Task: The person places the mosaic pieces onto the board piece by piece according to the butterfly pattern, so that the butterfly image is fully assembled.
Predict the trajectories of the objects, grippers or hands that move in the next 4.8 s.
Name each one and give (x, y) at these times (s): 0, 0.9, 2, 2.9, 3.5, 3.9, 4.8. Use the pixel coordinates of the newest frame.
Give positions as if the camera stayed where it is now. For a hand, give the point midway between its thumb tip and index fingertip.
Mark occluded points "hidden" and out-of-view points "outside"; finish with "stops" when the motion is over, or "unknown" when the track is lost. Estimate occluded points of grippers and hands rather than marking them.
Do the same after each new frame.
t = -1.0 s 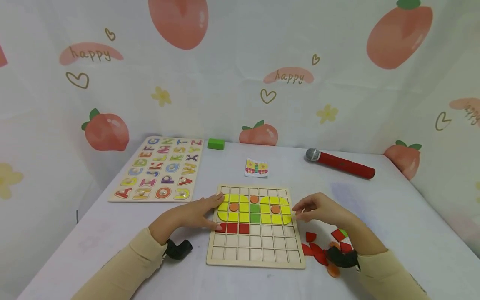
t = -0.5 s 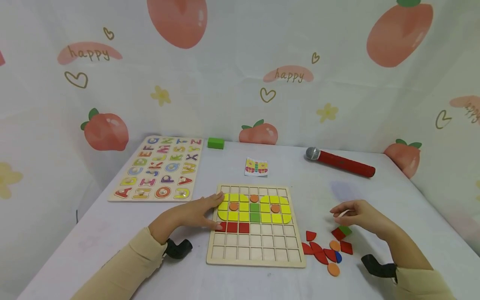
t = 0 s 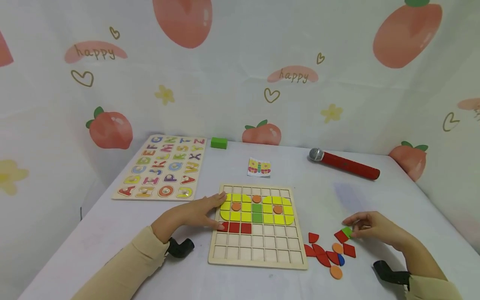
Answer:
green square mosaic piece: (348, 232) (345, 226) (270, 214) (257, 229) stops
right hand: (347, 231) (344, 224) (272, 214) (258, 228) (284, 226) (309, 232) (340, 238)

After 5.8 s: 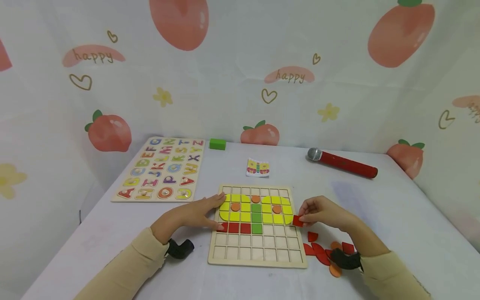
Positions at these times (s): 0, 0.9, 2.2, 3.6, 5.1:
red square mosaic piece: (298, 221) (269, 229) stops
red square mosaic piece: (348, 248) (348, 248) (348, 248) (344, 242) (280, 229)
right hand: (297, 220) (269, 226) (333, 243) (343, 242) (280, 228)

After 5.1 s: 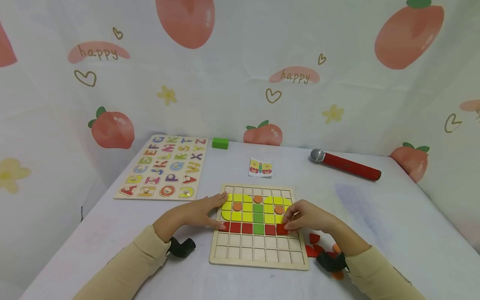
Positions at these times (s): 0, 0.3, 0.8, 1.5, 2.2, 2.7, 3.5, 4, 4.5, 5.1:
red quarter-circle mosaic piece: (311, 252) (311, 252) (311, 252) (311, 252) (309, 249) (306, 234) (293, 231) stops
red quarter-circle mosaic piece: (314, 238) (314, 238) (314, 238) (314, 238) (314, 238) (314, 238) (314, 238) (314, 239) (315, 237) (296, 242)
right hand: (282, 228) (282, 229) (282, 230) (308, 237) (304, 250) (301, 233) (292, 230) (309, 239) (311, 240) (292, 240)

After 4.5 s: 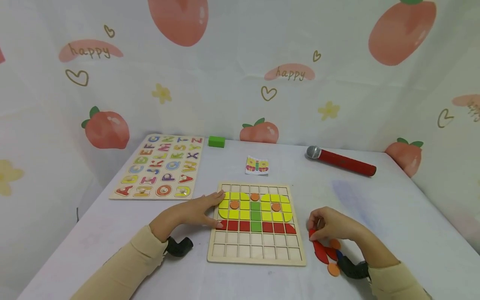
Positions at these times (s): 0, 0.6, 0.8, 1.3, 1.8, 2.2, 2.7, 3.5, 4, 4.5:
red quarter-circle mosaic piece: (312, 233) (293, 239) stops
orange round mosaic piece: (335, 244) (335, 244) (335, 244) (335, 244) (335, 244) (335, 244) (333, 242) (311, 229) (279, 228) (281, 238)
right hand: (308, 237) (289, 237) (287, 238) (292, 239) (303, 236) (329, 242) (331, 245) (309, 230) (278, 229) (279, 237)

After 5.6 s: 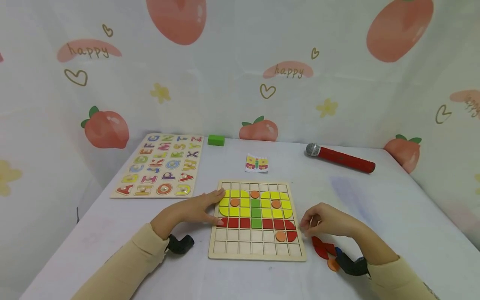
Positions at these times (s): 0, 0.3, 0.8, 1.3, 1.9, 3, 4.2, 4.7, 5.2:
red quarter-circle mosaic piece: (321, 252) (321, 252) (320, 251) (319, 247) (298, 234) (269, 235) stops
right hand: (301, 235) (318, 246) (320, 254) (318, 251) (297, 235) (268, 234) (334, 247) (340, 254) (340, 256)

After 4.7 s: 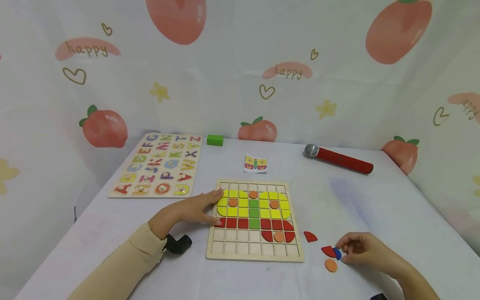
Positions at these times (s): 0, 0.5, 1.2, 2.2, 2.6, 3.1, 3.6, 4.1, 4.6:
blue round mosaic piece: (337, 254) (338, 252) (314, 239) (254, 232) stops
right hand: (337, 255) (337, 256) (314, 240) (254, 234) (253, 237) (254, 236) (280, 229) (316, 243) (325, 253)

